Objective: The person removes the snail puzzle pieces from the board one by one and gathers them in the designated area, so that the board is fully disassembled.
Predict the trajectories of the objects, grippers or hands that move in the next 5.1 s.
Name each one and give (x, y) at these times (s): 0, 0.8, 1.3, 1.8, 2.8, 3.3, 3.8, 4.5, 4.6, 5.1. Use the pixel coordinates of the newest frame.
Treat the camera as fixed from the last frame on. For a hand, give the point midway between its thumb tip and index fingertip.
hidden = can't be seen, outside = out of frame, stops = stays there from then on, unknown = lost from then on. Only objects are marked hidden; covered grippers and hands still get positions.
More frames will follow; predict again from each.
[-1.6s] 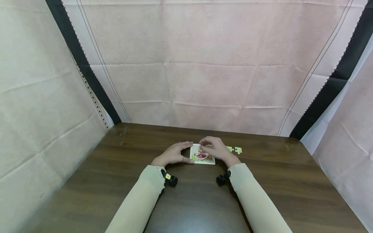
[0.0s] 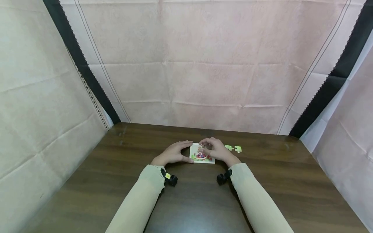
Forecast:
red and white center puzzle piece: (201, 151) (200, 150) (201, 149) (201, 148) (217, 149) (232, 154) (230, 155) stops
right hand: (198, 148) (197, 146) (198, 144) (200, 143) (216, 144) (230, 147) (228, 149) stops

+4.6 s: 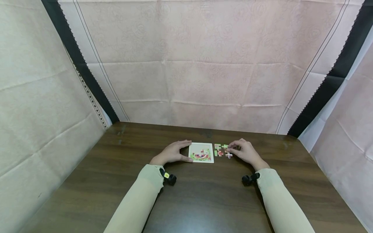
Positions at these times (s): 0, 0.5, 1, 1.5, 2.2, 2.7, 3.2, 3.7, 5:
pale green edge puzzle piece: (207, 153) (207, 153) (207, 153) (207, 153) (207, 153) (207, 153) (208, 152) (207, 151) (220, 148)
right hand: (226, 150) (226, 150) (226, 148) (226, 148) (214, 148) (205, 151) (205, 152) (206, 148) (222, 145)

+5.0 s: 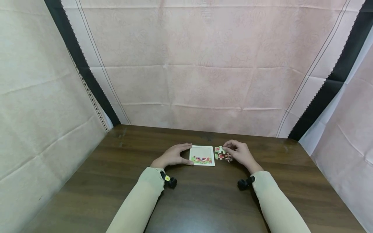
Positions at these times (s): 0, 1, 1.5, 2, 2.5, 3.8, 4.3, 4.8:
pale green edge puzzle piece: (221, 151) (239, 160) stops
right hand: (222, 148) (239, 157) (239, 157) (239, 156) (239, 155) (190, 156) stops

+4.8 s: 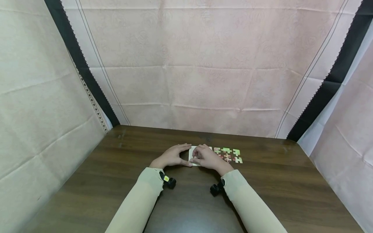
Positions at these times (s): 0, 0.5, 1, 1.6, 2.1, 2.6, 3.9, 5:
green corner puzzle piece: (194, 161) (194, 160) (194, 159) (198, 157) (214, 157) (222, 165) (219, 167) (219, 167)
right hand: (190, 159) (191, 157) (192, 154) (196, 151) (212, 153) (218, 161) (212, 159) (199, 158)

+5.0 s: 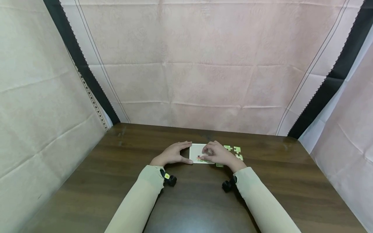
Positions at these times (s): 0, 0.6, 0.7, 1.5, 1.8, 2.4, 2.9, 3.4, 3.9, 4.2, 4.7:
red and green edge puzzle piece: (201, 159) (201, 158) (201, 158) (201, 157) (204, 158) (232, 164) stops
right hand: (200, 156) (200, 159) (200, 159) (200, 155) (203, 156) (231, 162) (229, 164) (230, 164) (229, 161) (229, 160) (211, 158)

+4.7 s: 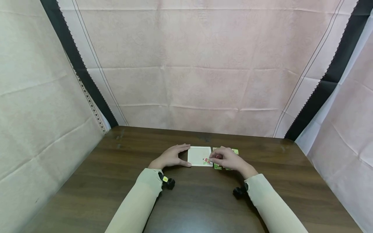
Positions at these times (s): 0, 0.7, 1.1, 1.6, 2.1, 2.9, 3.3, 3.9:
green and orange corner puzzle piece: (207, 161) (207, 160) (206, 160) (207, 159) (207, 159) (224, 159) (240, 166) (240, 168)
right hand: (209, 160) (202, 161) (202, 160) (203, 160) (204, 157) (223, 154) (238, 162) (238, 164)

